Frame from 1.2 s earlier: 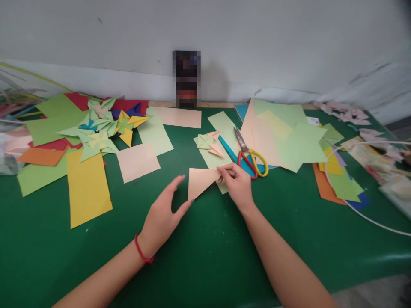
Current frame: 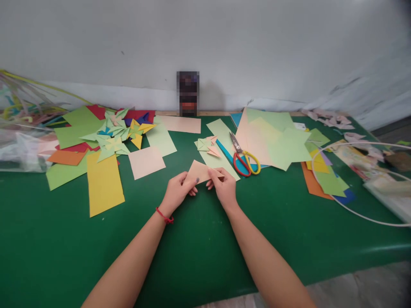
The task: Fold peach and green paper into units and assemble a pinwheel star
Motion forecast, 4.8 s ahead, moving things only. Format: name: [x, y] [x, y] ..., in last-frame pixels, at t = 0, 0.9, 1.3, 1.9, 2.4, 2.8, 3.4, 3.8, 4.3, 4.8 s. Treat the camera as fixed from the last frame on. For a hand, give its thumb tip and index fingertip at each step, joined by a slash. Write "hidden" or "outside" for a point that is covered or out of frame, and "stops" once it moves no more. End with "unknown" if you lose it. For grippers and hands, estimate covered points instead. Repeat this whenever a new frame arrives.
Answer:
left hand: [198, 179]/[195, 183] [191, 174]/[191, 177] [188, 171]/[188, 173] [190, 174]/[188, 172] [191, 174]/[189, 173] [189, 174]/[178, 156] [186, 180]/[197, 176] [190, 185]/[197, 179] [192, 185]/[197, 177] [192, 178]/[194, 179]
right hand: [211, 171]/[209, 174] [214, 168]/[214, 170] [214, 168]/[213, 171] [214, 167]/[215, 171] [213, 169]/[214, 168] [209, 175]/[212, 175] [213, 176]/[208, 176] [211, 176]/[203, 175] [207, 185]/[199, 180] [204, 177]/[204, 179]

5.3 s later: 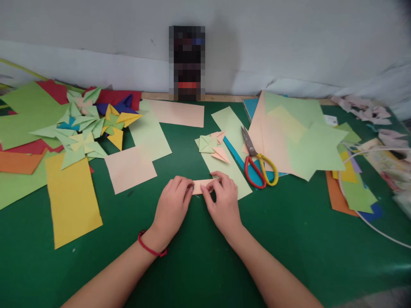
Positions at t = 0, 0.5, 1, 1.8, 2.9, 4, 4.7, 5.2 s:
folded peach paper: [199, 187] [200, 186] [201, 186] [200, 187] [203, 182] [196, 177] stops
left hand: [192, 188]/[195, 187] [192, 189]/[195, 186] [197, 192]/[194, 184] [190, 197]/[196, 183] [195, 201]/[205, 190] [191, 182]/[190, 181] [190, 181]/[191, 178] [188, 183]/[192, 178]
right hand: [206, 187]/[207, 191] [206, 187]/[208, 191] [203, 191]/[205, 184] [215, 188]/[211, 179] [219, 185]/[216, 182] [208, 180]/[208, 181] [207, 178]/[211, 182] [205, 177]/[211, 179]

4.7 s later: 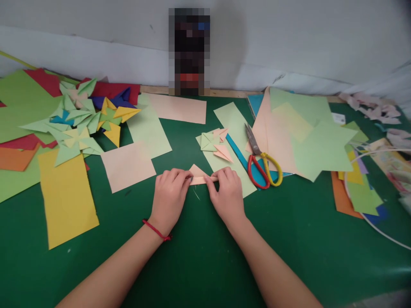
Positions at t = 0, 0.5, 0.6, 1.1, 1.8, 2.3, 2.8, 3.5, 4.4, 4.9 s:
left hand: [190, 180]/[192, 177] [188, 183]/[193, 177] [190, 185]/[195, 179] [195, 183]/[192, 179] [181, 183]/[184, 173] [188, 177]/[186, 180] [200, 182]/[200, 182] [199, 180]/[196, 177] [199, 178]/[201, 182] [201, 183]/[197, 186]
right hand: [208, 177]/[212, 182] [206, 177]/[212, 179] [206, 177]/[212, 177] [207, 179]/[211, 172] [218, 177]/[213, 175] [218, 176]/[223, 166] [208, 183]/[208, 185] [207, 188]/[202, 188] [208, 181]/[207, 181] [207, 181]/[208, 182]

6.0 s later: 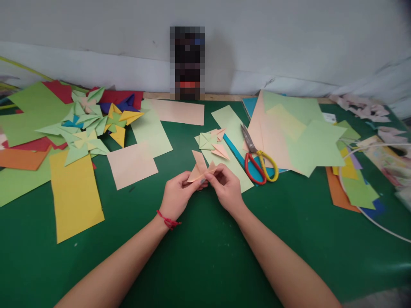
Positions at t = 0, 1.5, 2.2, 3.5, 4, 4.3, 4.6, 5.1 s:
left hand: [204, 179]/[200, 183] [205, 181]/[200, 183] [202, 177]/[201, 180] [204, 180]/[200, 186] [204, 180]/[202, 186] [199, 179]/[188, 191] [199, 180]/[187, 192] [198, 181]/[184, 194]
right hand: [208, 175]/[211, 178] [207, 176]/[211, 181] [210, 178]/[211, 179] [209, 177]/[211, 179] [208, 176]/[210, 179] [202, 181]/[207, 182] [203, 180]/[209, 185] [203, 180]/[211, 187]

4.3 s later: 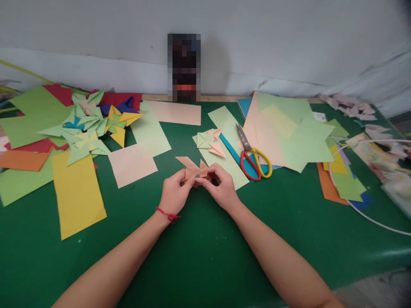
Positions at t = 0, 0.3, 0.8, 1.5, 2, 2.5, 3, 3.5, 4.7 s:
folded peach paper: [194, 169] [196, 170] [197, 171] [199, 171] [198, 171] [199, 175] [194, 178] stops
left hand: [197, 176]/[187, 187] [197, 176]/[185, 188] [196, 178]/[183, 190] [201, 179]/[198, 187] [201, 180]/[200, 187] [185, 172]/[202, 176] [190, 169]/[188, 166] [191, 170]/[190, 165] [191, 169]/[192, 166]
right hand: [200, 178]/[205, 178] [201, 177]/[206, 181] [201, 177]/[209, 183] [205, 176]/[208, 180] [204, 178]/[209, 180] [207, 178]/[205, 174] [202, 182]/[194, 184] [203, 178]/[197, 180] [172, 227]/[168, 223]

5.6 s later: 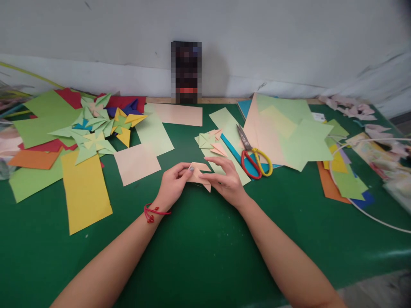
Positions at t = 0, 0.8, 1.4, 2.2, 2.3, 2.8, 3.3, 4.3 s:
left hand: [194, 169]/[195, 168] [195, 171]/[197, 171] [196, 171]/[197, 173] [196, 171]/[196, 173] [198, 172]/[197, 174] [199, 173]/[198, 174] [200, 173]/[201, 172] [204, 177]/[202, 176]
right hand: [209, 178]/[199, 177] [207, 180]/[198, 180] [207, 179]/[199, 182] [204, 183]/[200, 184] [205, 180]/[202, 180] [205, 174]/[206, 173] [208, 172]/[209, 172] [208, 170]/[215, 176]

